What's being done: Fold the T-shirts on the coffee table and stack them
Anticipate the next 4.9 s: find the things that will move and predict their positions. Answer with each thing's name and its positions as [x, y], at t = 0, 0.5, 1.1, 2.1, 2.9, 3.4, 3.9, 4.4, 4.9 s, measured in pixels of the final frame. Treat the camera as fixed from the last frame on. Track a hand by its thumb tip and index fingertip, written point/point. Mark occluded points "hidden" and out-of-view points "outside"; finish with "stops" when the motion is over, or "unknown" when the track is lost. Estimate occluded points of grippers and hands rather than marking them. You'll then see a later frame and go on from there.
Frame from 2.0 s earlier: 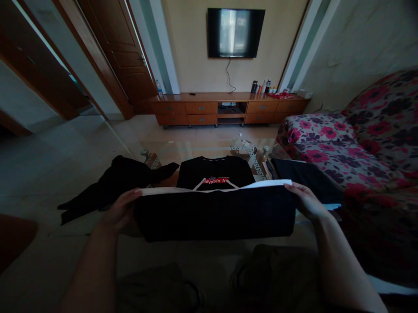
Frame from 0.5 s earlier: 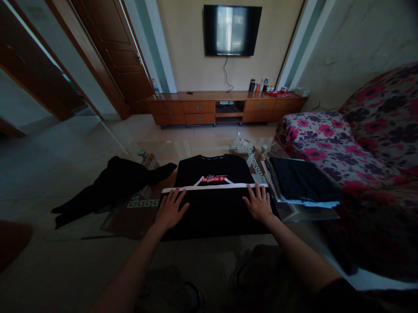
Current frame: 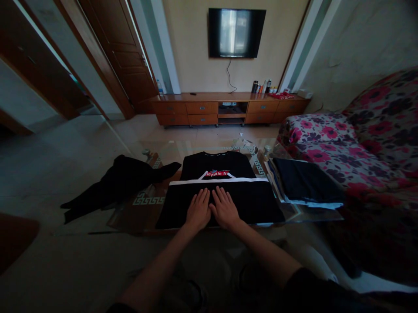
left hand: [208, 204]/[209, 191] [188, 205]/[185, 191] [210, 215]/[212, 198] [188, 197]/[180, 184] [187, 190]/[184, 180] [187, 184]/[181, 177] [192, 171]/[187, 165] [191, 164]/[190, 161] [191, 162]/[192, 158]
right hand: [212, 204]/[215, 190] [248, 204]/[252, 190] [234, 211]/[238, 194] [248, 191]/[253, 180] [248, 181]/[255, 176] [248, 177]/[257, 172] [246, 165]/[248, 162] [243, 161]/[243, 157] [240, 159]/[239, 154]

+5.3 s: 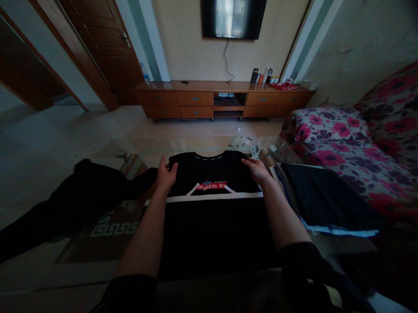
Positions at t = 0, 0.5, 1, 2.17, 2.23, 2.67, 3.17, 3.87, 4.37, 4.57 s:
black T-shirt with red print and white hem: [212, 213] [211, 213] [215, 235] [215, 238] [215, 238] [215, 237] [215, 237] stops
left hand: [177, 165]/[167, 156] [176, 164]/[175, 161] [156, 211]/[156, 201] [157, 225]/[152, 232] [155, 224]/[152, 231] [161, 212]/[161, 214] [155, 213]/[156, 207] [157, 209]/[155, 202] [154, 215]/[152, 204] [157, 218]/[160, 202]
right hand: [242, 161]/[244, 158] [247, 156]/[247, 159] [285, 195]/[281, 192] [268, 210]/[274, 218] [268, 209]/[274, 217] [266, 206]/[268, 210] [269, 209]/[266, 200] [267, 209]/[262, 192] stops

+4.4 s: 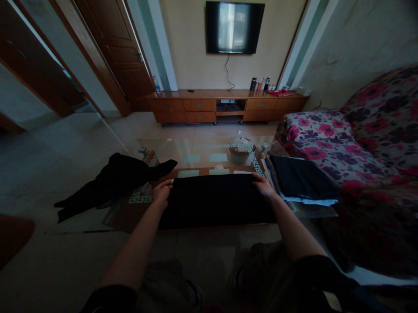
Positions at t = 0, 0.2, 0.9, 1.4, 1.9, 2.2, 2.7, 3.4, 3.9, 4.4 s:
left hand: [173, 187]/[171, 181] [176, 188]/[177, 179] [172, 198]/[169, 197] [172, 204]/[167, 204] [185, 205]/[184, 203] [201, 229]/[200, 223] [205, 215]/[200, 220] [214, 190]/[215, 179] [199, 189]/[192, 178] [187, 187]/[182, 177]
right hand: [253, 184]/[252, 175] [253, 183]/[252, 174] [257, 196]/[263, 203] [259, 202]/[267, 204] [252, 203]/[254, 197] [246, 227]/[245, 219] [238, 214]/[243, 215] [213, 190]/[212, 178] [232, 186]/[237, 175] [242, 184]/[247, 175]

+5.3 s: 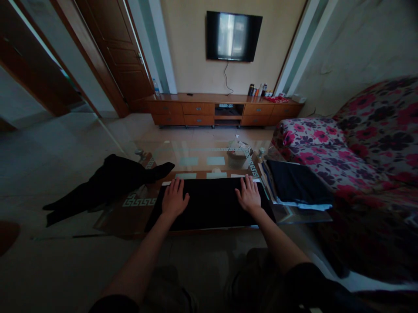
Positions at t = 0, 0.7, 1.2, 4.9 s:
left hand: [188, 193]/[183, 181] [213, 207]/[216, 193] [174, 200]/[159, 191] unknown
right hand: [237, 189]/[242, 179] [215, 206]/[216, 192] [242, 191]/[248, 181] [228, 197]/[227, 193]

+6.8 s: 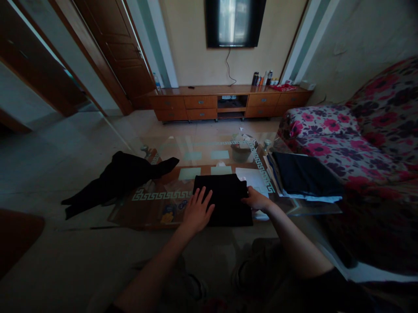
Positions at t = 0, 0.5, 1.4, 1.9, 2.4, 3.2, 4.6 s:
left hand: [213, 206]/[212, 192] [213, 196]/[211, 184] [214, 192]/[209, 178] [208, 188]/[199, 176] [219, 200]/[218, 185] [200, 197]/[199, 194] [195, 201]/[200, 185]
right hand: [242, 201]/[243, 194] [239, 188]/[242, 178] [225, 193]/[226, 178] unknown

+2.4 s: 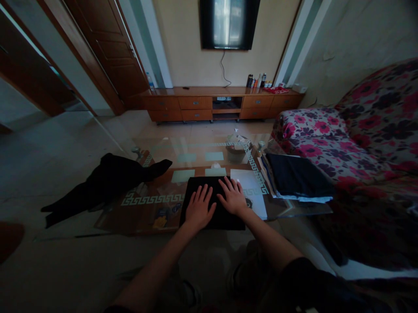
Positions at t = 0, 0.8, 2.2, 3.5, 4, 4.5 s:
black T-shirt with red print and white hem: [213, 203] [212, 204] [221, 197] hidden hidden [302, 175]
left hand: [213, 203]/[211, 188] [193, 201]/[192, 198] [187, 205]/[193, 189] [196, 204]/[199, 202] stops
right hand: [219, 195]/[221, 181] [229, 192]/[235, 178] [242, 185]/[233, 185] unknown

